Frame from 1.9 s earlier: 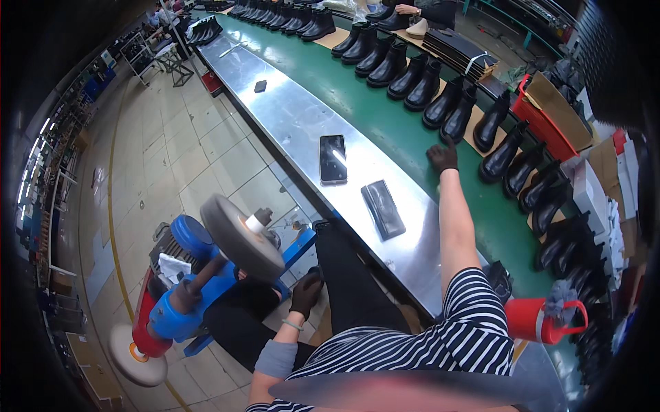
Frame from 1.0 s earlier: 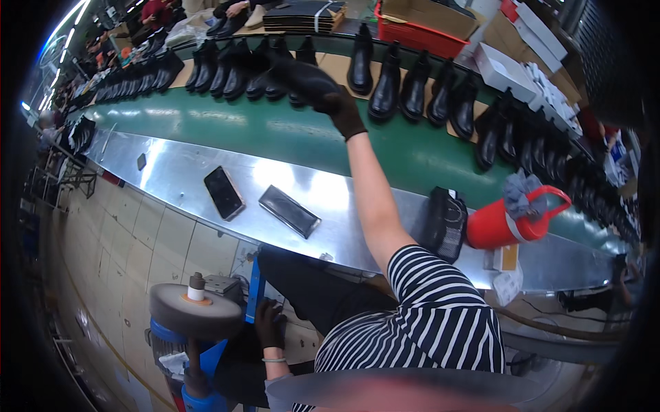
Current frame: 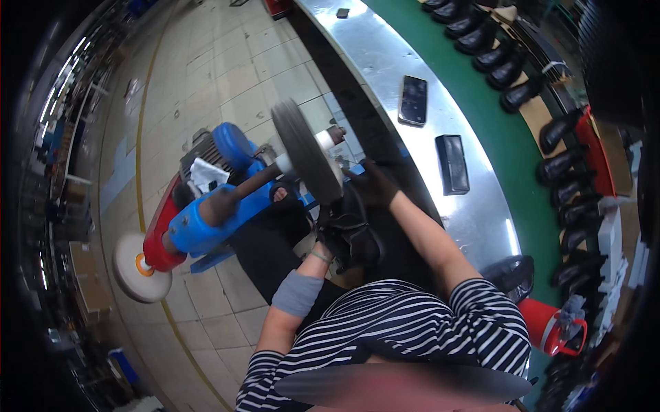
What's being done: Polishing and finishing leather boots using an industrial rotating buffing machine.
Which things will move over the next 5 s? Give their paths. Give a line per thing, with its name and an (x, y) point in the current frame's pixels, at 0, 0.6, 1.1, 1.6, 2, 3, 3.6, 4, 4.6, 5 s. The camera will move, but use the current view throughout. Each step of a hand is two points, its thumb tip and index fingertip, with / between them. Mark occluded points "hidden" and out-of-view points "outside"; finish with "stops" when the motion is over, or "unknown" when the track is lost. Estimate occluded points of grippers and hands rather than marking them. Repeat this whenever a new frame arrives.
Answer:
black leather ankle boot: (349, 227) (352, 228) (349, 223) (373, 202) (369, 220) (373, 210) (351, 205) (343, 214) (353, 222) (361, 217)
left hand: (323, 201)/(346, 195) (327, 207)/(344, 199) (328, 198)/(342, 192) (318, 186)/(334, 179) (323, 192)/(340, 184) (334, 210)/(341, 201) (328, 197)/(346, 192) (324, 202)/(340, 200) (329, 213)/(336, 209) (342, 208)/(346, 206)
right hand: (367, 159)/(339, 172) (362, 160)/(334, 169) (352, 163)/(330, 169) (381, 213)/(370, 206) (387, 250)/(372, 212) (419, 210)/(404, 184) (370, 183)/(363, 184) (355, 161)/(343, 174) (346, 157)/(329, 164) (365, 166)/(352, 162)

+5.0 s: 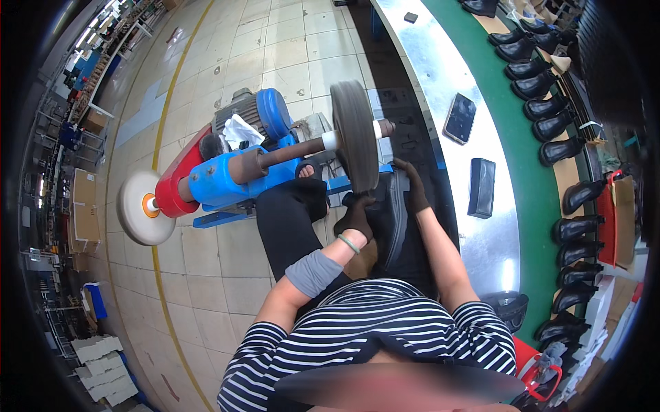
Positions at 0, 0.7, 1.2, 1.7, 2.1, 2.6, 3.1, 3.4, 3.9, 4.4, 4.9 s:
black leather ankle boot: (386, 216) (404, 231) (385, 202) (362, 198) (397, 205) (363, 211) (461, 172) (566, 169) (570, 191) stops
black leather ankle boot: (561, 150) (561, 150) (561, 150) (561, 150) (561, 150) (561, 150) (561, 150) (563, 155) (565, 161) (564, 157) (444, 178)
left hand: (368, 203)/(371, 203) (372, 187)/(389, 183) (351, 174)/(367, 169) (330, 176)/(347, 171) (361, 175)/(379, 176) (329, 193)/(341, 191) (351, 199)/(384, 190) (395, 205)/(407, 205) (388, 213)/(389, 217) (383, 212)/(383, 216) (385, 210)/(392, 213)
right hand: (403, 170)/(390, 162) (374, 226)/(381, 188) (405, 210)/(408, 186) (387, 200)/(390, 178) (416, 217)/(429, 195) (389, 210)/(385, 184) (448, 227)/(460, 194) (568, 204)/(562, 182) (552, 171)/(545, 166) (554, 167)/(554, 160) (491, 146)/(483, 140)

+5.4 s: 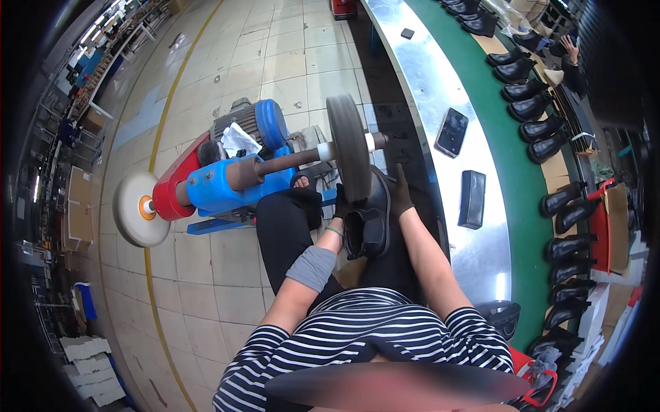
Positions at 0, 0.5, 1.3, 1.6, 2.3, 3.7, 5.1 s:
black leather ankle boot: (368, 214) (357, 224) (358, 221) (357, 224) (392, 223) (339, 227) (361, 212)
left hand: (352, 198)/(348, 193) (343, 196)/(337, 191) (347, 189)/(346, 182) (337, 194)/(342, 188) (353, 189)/(365, 190) (334, 179)/(336, 172) (352, 207)/(363, 199)
right hand: (397, 166)/(369, 168) (376, 160)/(350, 170) (376, 154)/(353, 159) (371, 154)/(345, 161) (377, 245)/(385, 221) (358, 239)/(344, 212) (379, 190)/(374, 179)

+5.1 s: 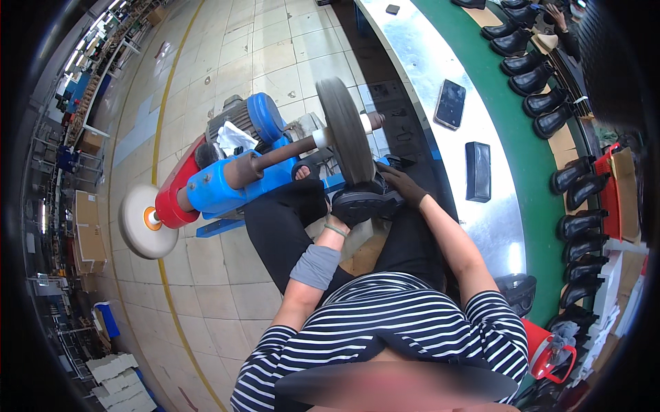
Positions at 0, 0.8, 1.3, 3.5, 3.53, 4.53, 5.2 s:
black leather ankle boot: (368, 200) (365, 209) (382, 211) (351, 195) (351, 196) (425, 209) (577, 167)
left hand: (358, 195)/(368, 186) (340, 182)/(349, 179) (352, 197)/(361, 191) (338, 191)/(345, 180) (336, 192)/(344, 182) (387, 190)/(409, 180) (420, 209)/(428, 206)
right hand: (384, 175)/(379, 164) (384, 150)/(365, 154) (381, 150)/(360, 157) (384, 193)/(381, 174) (383, 196)/(381, 176) (422, 225)/(442, 209) (516, 179)/(531, 175)

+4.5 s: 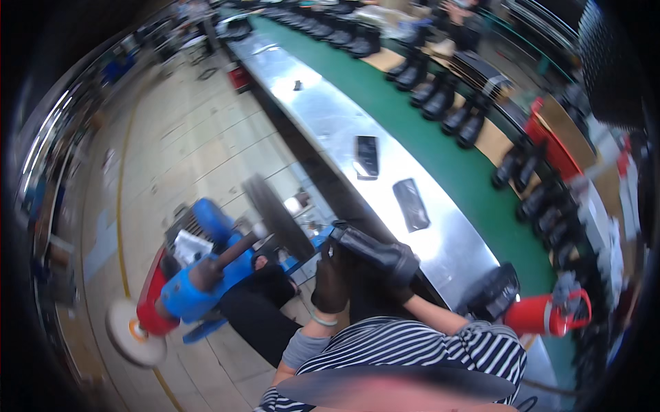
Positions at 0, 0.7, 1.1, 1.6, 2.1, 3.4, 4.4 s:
black leather ankle boot: (373, 257) (508, 153) stops
black leather ankle boot: (472, 124) (472, 124) (472, 124) (472, 124) (472, 124) (472, 124) (487, 135)
black rectangular polishing wax block: (410, 204) (410, 204) (435, 177) (376, 222) (324, 262) (422, 213) (419, 216)
left hand: (328, 255)/(345, 240) (368, 260)/(376, 253) (351, 262)/(360, 258) (348, 259)/(345, 247) (332, 258)/(332, 254) (362, 263)/(360, 254) (362, 261)/(365, 259)
right hand: (378, 272)/(391, 251) (452, 193)/(465, 182) (426, 186)/(447, 173) (368, 240)/(375, 224) (321, 276)/(331, 254) (417, 208)/(428, 210) (485, 150)/(487, 151)

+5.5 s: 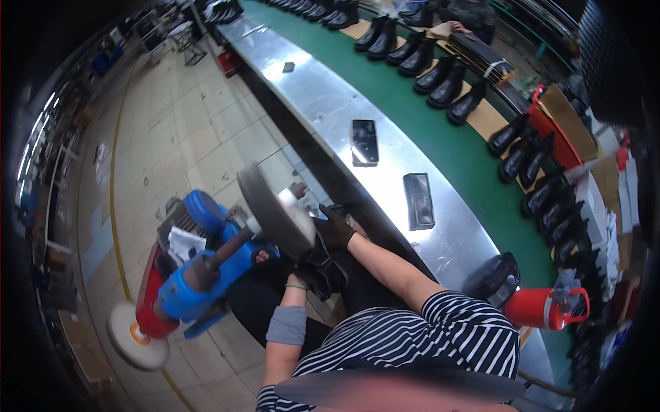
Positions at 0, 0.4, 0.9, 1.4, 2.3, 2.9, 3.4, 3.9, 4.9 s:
black leather ankle boot: (321, 266) (328, 265) (320, 266) (330, 266) (342, 251) (302, 281) (311, 291) (333, 256) (310, 264)
left hand: (308, 238)/(319, 229) (309, 249)/(316, 240) (295, 239)/(304, 231) (301, 251)/(304, 243) (287, 235)/(302, 223) (293, 249)/(304, 244) (286, 240)/(307, 227) (321, 253)/(331, 247) (293, 257)/(298, 250)
right hand: (319, 206)/(296, 220) (329, 205)/(304, 225) (327, 196)/(300, 209) (318, 221)/(301, 234) (370, 265)/(366, 253) (334, 287)/(303, 257) (349, 311)/(316, 269) (380, 227)/(366, 212) (313, 201)/(298, 218)

